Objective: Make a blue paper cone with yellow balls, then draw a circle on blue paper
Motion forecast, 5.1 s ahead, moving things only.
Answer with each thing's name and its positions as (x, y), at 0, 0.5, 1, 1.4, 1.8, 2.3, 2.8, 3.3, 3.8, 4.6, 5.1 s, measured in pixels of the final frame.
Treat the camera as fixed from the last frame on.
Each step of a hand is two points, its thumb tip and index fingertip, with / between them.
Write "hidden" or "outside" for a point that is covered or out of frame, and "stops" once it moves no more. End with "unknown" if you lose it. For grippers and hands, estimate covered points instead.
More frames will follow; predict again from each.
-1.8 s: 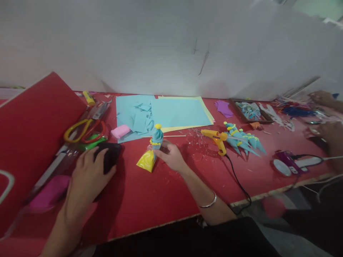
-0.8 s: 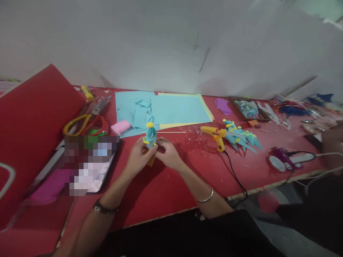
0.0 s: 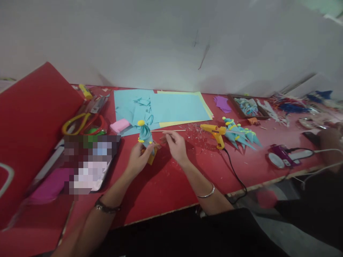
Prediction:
blue paper cone with yellow balls: (145, 137) (148, 136) (149, 137) (150, 137) (148, 138) (148, 139) (148, 138) (154, 138) stops
left hand: (154, 143)/(154, 145) (155, 144)/(157, 146) (155, 145)/(156, 146) (156, 145)/(157, 145) (156, 145)/(155, 146) (160, 149)/(157, 147) (160, 147)/(155, 148) (160, 149)/(158, 151) (160, 148)/(158, 153) (161, 149)/(159, 150) (161, 147)/(160, 148)
right hand: (167, 134)/(163, 133) (162, 137)/(161, 138) (162, 137)/(158, 133) (163, 137)/(161, 136) (162, 138)/(158, 135) (163, 137)/(159, 135) (160, 141)/(156, 139) (160, 139)/(157, 138) (159, 140)/(154, 138) (162, 140)/(160, 134) (193, 149)/(202, 139)

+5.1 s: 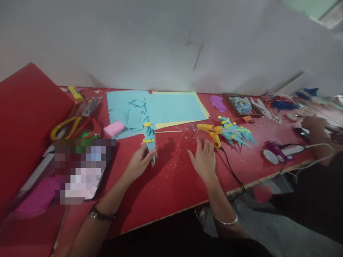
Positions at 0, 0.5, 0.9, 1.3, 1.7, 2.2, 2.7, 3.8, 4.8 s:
blue paper cone with yellow balls: (150, 139) (151, 141) (151, 141) (151, 141) (151, 141) (151, 141) (152, 141) (167, 143) (167, 143)
left hand: (158, 149)/(157, 150) (157, 150)/(156, 153) (157, 151)/(155, 154) (156, 151)/(156, 154) (157, 151)/(157, 153) (157, 151)/(156, 155) (158, 151)/(158, 153) (143, 157)/(138, 153) (167, 145)/(163, 150)
right hand: (191, 150)/(199, 140) (191, 145)/(202, 139) (194, 144)/(205, 139) (187, 148)/(194, 140) (175, 146)/(173, 146) (174, 142)/(165, 140) (166, 138)/(165, 138) (182, 132)/(180, 132) (165, 144)/(164, 143)

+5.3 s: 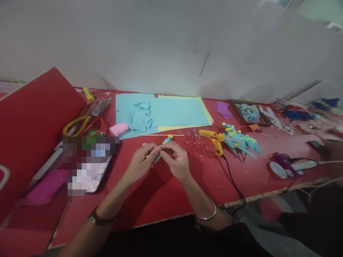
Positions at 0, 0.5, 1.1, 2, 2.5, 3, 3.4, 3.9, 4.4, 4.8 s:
blue paper cone with yellow balls: (165, 145) (165, 145) (165, 145) (165, 145) (165, 145) (167, 145) (165, 142) (153, 141) (149, 144) (150, 144)
left hand: (159, 147)/(155, 159) (154, 145)/(151, 155) (140, 123)/(137, 131) unknown
right hand: (161, 151)/(158, 150) (162, 149)/(162, 149) (161, 150)/(160, 151) (169, 145)/(168, 141) (175, 139)/(176, 139) (176, 140)/(175, 141) (174, 140)/(173, 140) (170, 142)/(168, 139) (167, 142)/(164, 139) (163, 146)/(164, 144)

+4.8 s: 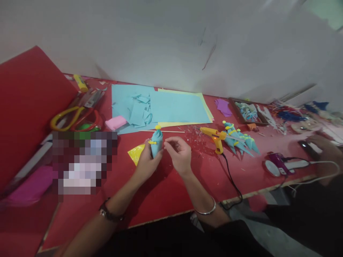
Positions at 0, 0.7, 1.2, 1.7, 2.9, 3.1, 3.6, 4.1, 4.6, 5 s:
blue paper cone with yellow balls: (156, 142) (159, 143) (157, 144) (155, 143) (158, 143) (158, 143) (156, 141) (148, 141) (147, 144) (163, 158)
left hand: (161, 149)/(159, 145) (165, 149)/(164, 142) (164, 150)/(162, 143) (163, 150)/(161, 143) (164, 151)/(161, 140) (163, 151)/(161, 140) (167, 154)/(161, 149) (148, 155)/(144, 163) (157, 159)/(152, 167) (161, 152)/(159, 156)
right hand: (165, 143)/(166, 141) (162, 146)/(159, 144) (161, 146)/(159, 142) (162, 147)/(159, 144) (163, 147)/(161, 146) (164, 146)/(161, 145) (177, 142)/(171, 141) (170, 143)/(167, 141) (164, 146)/(161, 147) (159, 150)/(156, 148)

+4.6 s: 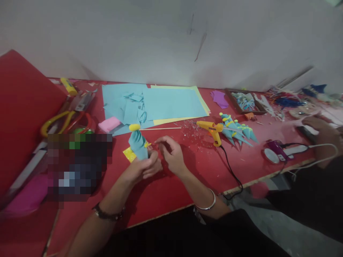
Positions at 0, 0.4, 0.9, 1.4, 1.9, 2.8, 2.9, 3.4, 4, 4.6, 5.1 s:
blue paper cone with yellow balls: (138, 144) (157, 156) (155, 142) (160, 143) (160, 144) (157, 145) (154, 146) (133, 138) stops
bag of yellow clay: (130, 153) (130, 153) (130, 153) (130, 153) (130, 153) (130, 153) (130, 153) (130, 153) (137, 150) stops
left hand: (153, 158)/(149, 167) (157, 150)/(156, 155) (155, 148)/(155, 147) (159, 151)/(161, 148) (160, 152)/(163, 144) (160, 153)/(159, 151) (158, 152)/(157, 151) (139, 144)/(137, 146) stops
right hand: (160, 144)/(156, 145) (155, 149)/(153, 146) (165, 139)/(160, 134) (153, 152)/(155, 132) (152, 152)/(154, 132) (148, 164)/(155, 128) (152, 159)/(159, 127) (156, 149)/(147, 144) (147, 147)/(144, 142) (146, 149)/(142, 147) (144, 153)/(141, 150)

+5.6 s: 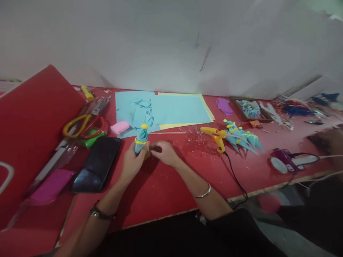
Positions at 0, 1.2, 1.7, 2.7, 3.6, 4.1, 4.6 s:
left hand: (146, 146)/(144, 149) (146, 147)/(145, 149) (146, 147)/(144, 150) (145, 146)/(143, 150) (153, 144)/(148, 151) (153, 145)/(145, 154) (150, 144)/(150, 150)
right hand: (150, 151)/(148, 151) (154, 147)/(150, 148) (158, 146)/(153, 148) (158, 142)/(154, 141) (153, 145)/(148, 143) (152, 147)/(148, 147) (159, 140)/(157, 140)

